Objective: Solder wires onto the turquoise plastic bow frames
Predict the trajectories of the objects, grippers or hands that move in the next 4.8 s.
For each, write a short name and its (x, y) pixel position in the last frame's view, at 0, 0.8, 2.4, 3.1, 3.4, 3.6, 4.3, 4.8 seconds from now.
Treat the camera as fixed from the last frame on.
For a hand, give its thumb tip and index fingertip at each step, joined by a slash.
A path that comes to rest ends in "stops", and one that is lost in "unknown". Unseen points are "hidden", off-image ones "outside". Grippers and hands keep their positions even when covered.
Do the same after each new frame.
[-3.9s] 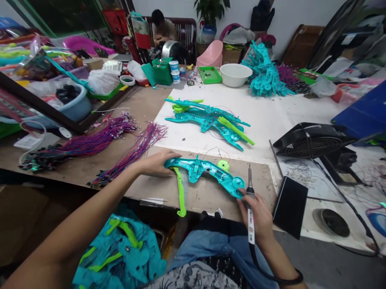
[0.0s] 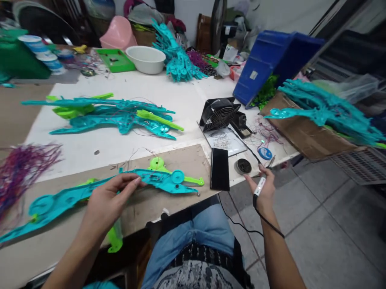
white soldering iron: (261, 185) (181, 195) (243, 183) (183, 178) (182, 179) (181, 178) (184, 176) (193, 177)
round dark flux tin: (243, 166) (167, 181) hidden (240, 166) stops
left hand: (141, 179)/(140, 180) (149, 188)/(149, 193) (143, 180)/(145, 182) (148, 182)/(148, 186) stops
right hand: (247, 174)/(261, 167) (172, 192)/(167, 184) (227, 171)/(225, 170) (156, 176)/(156, 181) (155, 177)/(155, 182) (154, 177)/(154, 182) (157, 174)/(158, 178) (171, 169)/(168, 170)

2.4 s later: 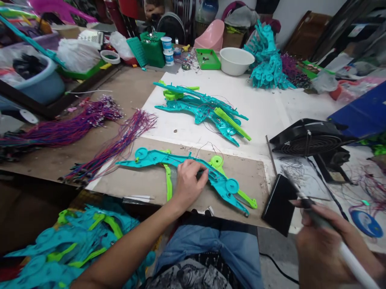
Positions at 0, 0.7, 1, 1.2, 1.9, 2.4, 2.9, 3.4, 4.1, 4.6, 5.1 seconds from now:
white soldering iron: (341, 247) (265, 196) (263, 195) (262, 194) (268, 195) (276, 201) (325, 208) (365, 214) (360, 208) (298, 209) (265, 193)
right hand: (317, 216)/(302, 209) (230, 176)/(227, 180) (228, 177)/(225, 181) (227, 176)/(224, 180) (231, 175)/(229, 178) (246, 177)/(241, 176) unknown

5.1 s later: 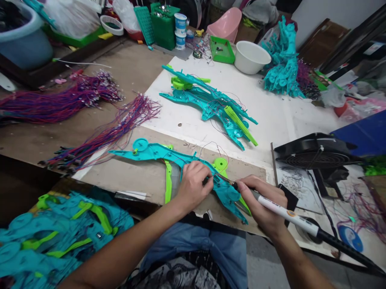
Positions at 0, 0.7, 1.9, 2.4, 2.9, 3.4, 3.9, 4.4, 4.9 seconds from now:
white soldering iron: (279, 210) (283, 210) (275, 224) (269, 220) (287, 228) (287, 229) (286, 232) (241, 198) (268, 219)
right hand: (239, 184)/(237, 189) (241, 182)/(238, 188) (240, 195)/(236, 195) (237, 192)/(232, 195) (249, 195)/(246, 195) (250, 197)/(247, 196) (254, 199)/(250, 196) (226, 178)/(224, 166) (240, 192)/(237, 180)

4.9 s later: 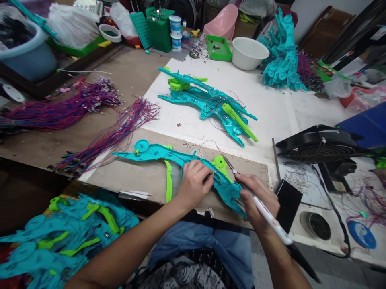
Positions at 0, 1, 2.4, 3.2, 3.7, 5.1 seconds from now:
white soldering iron: (267, 214) (240, 177) (278, 217) (282, 217) (283, 219) (274, 225)
round dark flux tin: (317, 226) (317, 226) (317, 226) (317, 226) (317, 226) (255, 189)
right hand: (239, 188)/(235, 177) (220, 161)/(219, 151) (239, 186)/(234, 188) (241, 186)/(237, 188) (242, 188)/(238, 189) (251, 203)/(273, 192)

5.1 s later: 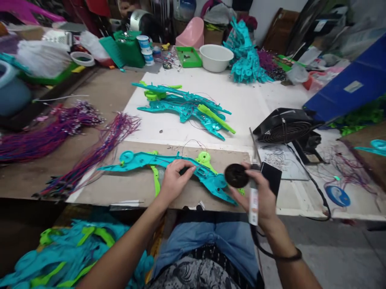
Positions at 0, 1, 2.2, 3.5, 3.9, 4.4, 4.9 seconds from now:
white soldering iron: (254, 202) (215, 186) (281, 209) (258, 197) (265, 201) (253, 203) (224, 201)
round dark flux tin: (236, 175) (204, 168) (305, 194) stops
left hand: (195, 167)/(196, 169) (195, 165)/(196, 169) (197, 169)/(196, 172) (197, 169)/(197, 172) (197, 169)/(197, 171) (196, 169)/(196, 172) (146, 167)/(145, 153)
right hand: (235, 188)/(248, 173) (206, 179)/(204, 165) (244, 185)/(241, 183) (227, 177)/(222, 177) (235, 180)/(229, 178) (236, 183)/(232, 174) (210, 194)/(216, 176)

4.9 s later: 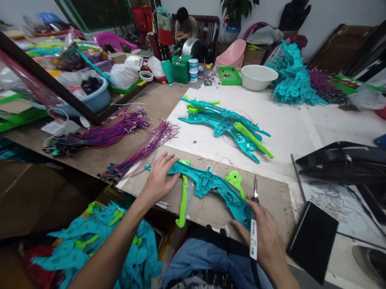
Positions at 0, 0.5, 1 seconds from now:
turquoise plastic bow frame with green levers: (203, 180) (205, 178) (215, 163)
white soldering iron: (254, 233) (249, 226) (267, 226)
left hand: (180, 173)/(181, 160) (188, 198)/(186, 179) (180, 184)/(187, 165)
right hand: (237, 218)/(246, 201) (241, 215)/(243, 200) (259, 211)/(260, 192)

